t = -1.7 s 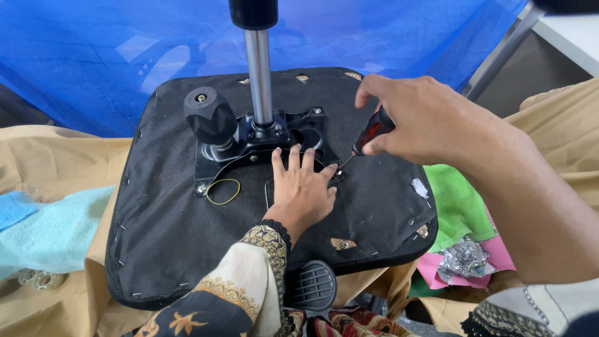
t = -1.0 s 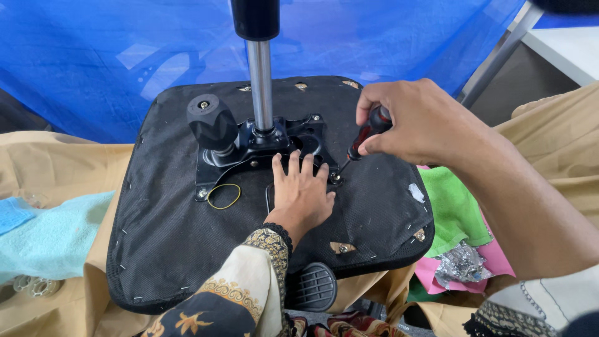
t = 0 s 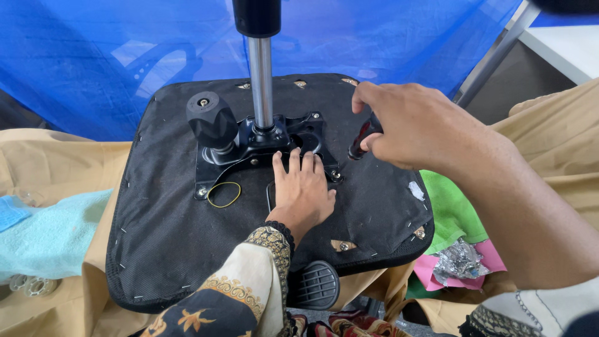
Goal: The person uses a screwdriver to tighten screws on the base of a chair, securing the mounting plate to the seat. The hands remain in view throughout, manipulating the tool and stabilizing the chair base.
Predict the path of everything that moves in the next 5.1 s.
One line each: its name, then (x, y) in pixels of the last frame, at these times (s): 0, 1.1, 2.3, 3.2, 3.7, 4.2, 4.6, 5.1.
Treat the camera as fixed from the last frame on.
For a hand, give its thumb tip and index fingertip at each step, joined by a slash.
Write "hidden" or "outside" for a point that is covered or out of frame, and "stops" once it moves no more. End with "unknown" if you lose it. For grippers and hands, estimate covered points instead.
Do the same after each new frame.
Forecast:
left hand: (331, 192)/(312, 155) (332, 190)/(315, 153) (333, 190)/(332, 167) stops
right hand: (371, 147)/(367, 111) (385, 148)/(373, 112) (343, 151)/(351, 92) (395, 146)/(369, 141) (364, 140)/(396, 134) (374, 161)/(371, 125) (364, 112)/(395, 111) (368, 143)/(367, 104)

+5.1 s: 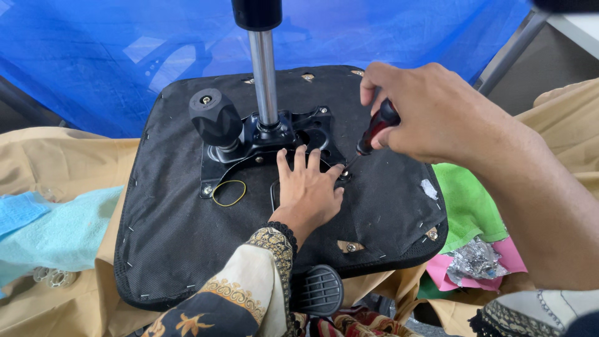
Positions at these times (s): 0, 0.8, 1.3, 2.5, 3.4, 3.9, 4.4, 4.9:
left hand: (340, 190)/(339, 166) (339, 191)/(337, 167) (339, 190)/(337, 167) (340, 192)/(339, 167) (339, 188)/(312, 142) (342, 188)/(331, 156) stops
right hand: (377, 141)/(375, 100) (377, 141)/(397, 112) (382, 161)/(381, 129) (370, 164)/(368, 137) (372, 142)/(383, 98) (378, 154)/(391, 90) (370, 138)/(383, 80) (397, 142)/(363, 111)

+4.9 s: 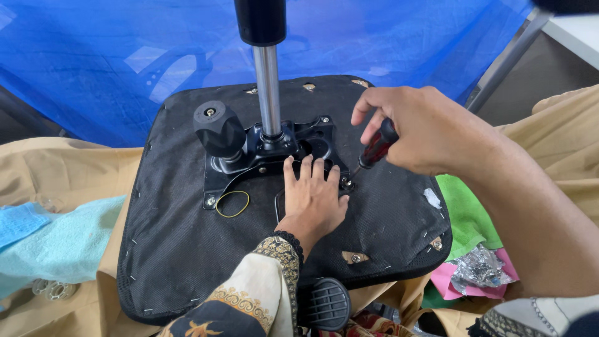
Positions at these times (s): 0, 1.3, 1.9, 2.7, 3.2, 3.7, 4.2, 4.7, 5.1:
red and black screwdriver: (373, 151) (372, 153) (375, 152) (385, 157) (378, 152) (384, 159) (384, 155) (378, 157) (382, 151)
left hand: (345, 197)/(333, 166) (344, 198)/(332, 167) (345, 198)/(333, 166) (342, 198)/(331, 167) (342, 198)/(333, 168) (343, 198)/(342, 175) stops
right hand: (400, 152)/(366, 121) (377, 167)/(378, 136) (362, 172)/(373, 147) (383, 136)/(406, 132) (375, 167)/(368, 127) (374, 153)/(398, 134) (391, 168)/(381, 131) (375, 138)/(394, 110) (394, 159)/(375, 113)

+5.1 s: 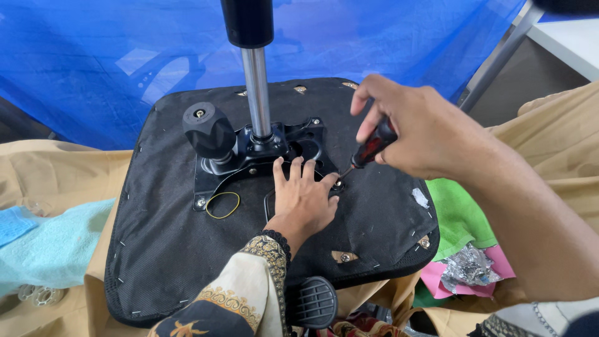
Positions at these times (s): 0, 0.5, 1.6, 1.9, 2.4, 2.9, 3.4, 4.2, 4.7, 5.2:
red and black screwdriver: (370, 149) (369, 153) (375, 157) (373, 149) (378, 145) (367, 145) (367, 137) (369, 139) (374, 141) (376, 140)
right hand: (381, 157)/(363, 112) (361, 141)/(367, 127) (366, 158)/(381, 137) (359, 163)/(371, 144) (383, 66)/(406, 87) (363, 87)/(389, 83) (346, 119)/(396, 90) (367, 131)/(373, 80) (372, 123)/(391, 114) (391, 140)/(393, 104)

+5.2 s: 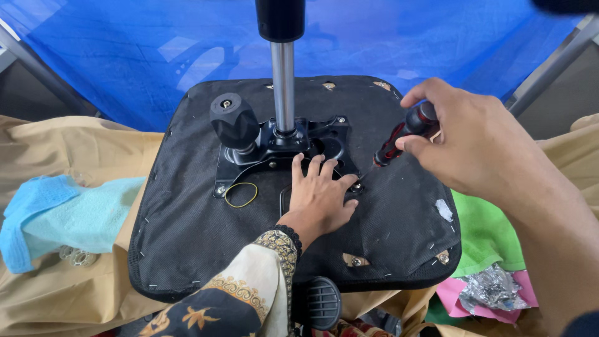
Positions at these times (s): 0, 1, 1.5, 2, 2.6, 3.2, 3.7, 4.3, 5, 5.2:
red and black screwdriver: (394, 145) (388, 146) (389, 147) (390, 142) (390, 146) (382, 141) (386, 143) (386, 142) (380, 144) (382, 145)
right hand: (410, 147)/(417, 108) (396, 147)/(393, 115) (385, 133)/(404, 114) (400, 134)/(414, 111) (384, 135)/(414, 107) (388, 143)/(389, 112) (379, 130)/(407, 78) (397, 141)/(401, 109) (385, 144)/(381, 113) (381, 139)/(387, 111)

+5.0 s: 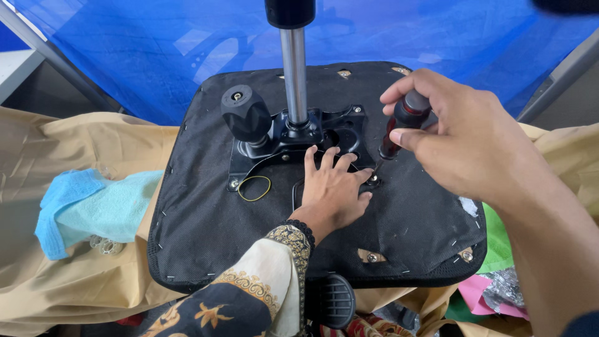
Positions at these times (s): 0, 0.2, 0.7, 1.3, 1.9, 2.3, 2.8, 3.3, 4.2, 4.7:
red and black screwdriver: (394, 137) (396, 138) (404, 138) (400, 146) (401, 145) (409, 140) (407, 136) (407, 139) (411, 147) (414, 145)
right hand: (398, 137)/(394, 104) (394, 132)/(401, 102) (405, 132)/(418, 70) (402, 135)/(420, 120) (387, 129)/(423, 99) (409, 119)/(420, 99) (428, 137)/(423, 91) (408, 120)/(438, 94) (406, 146)/(440, 103) (417, 147)/(431, 106)

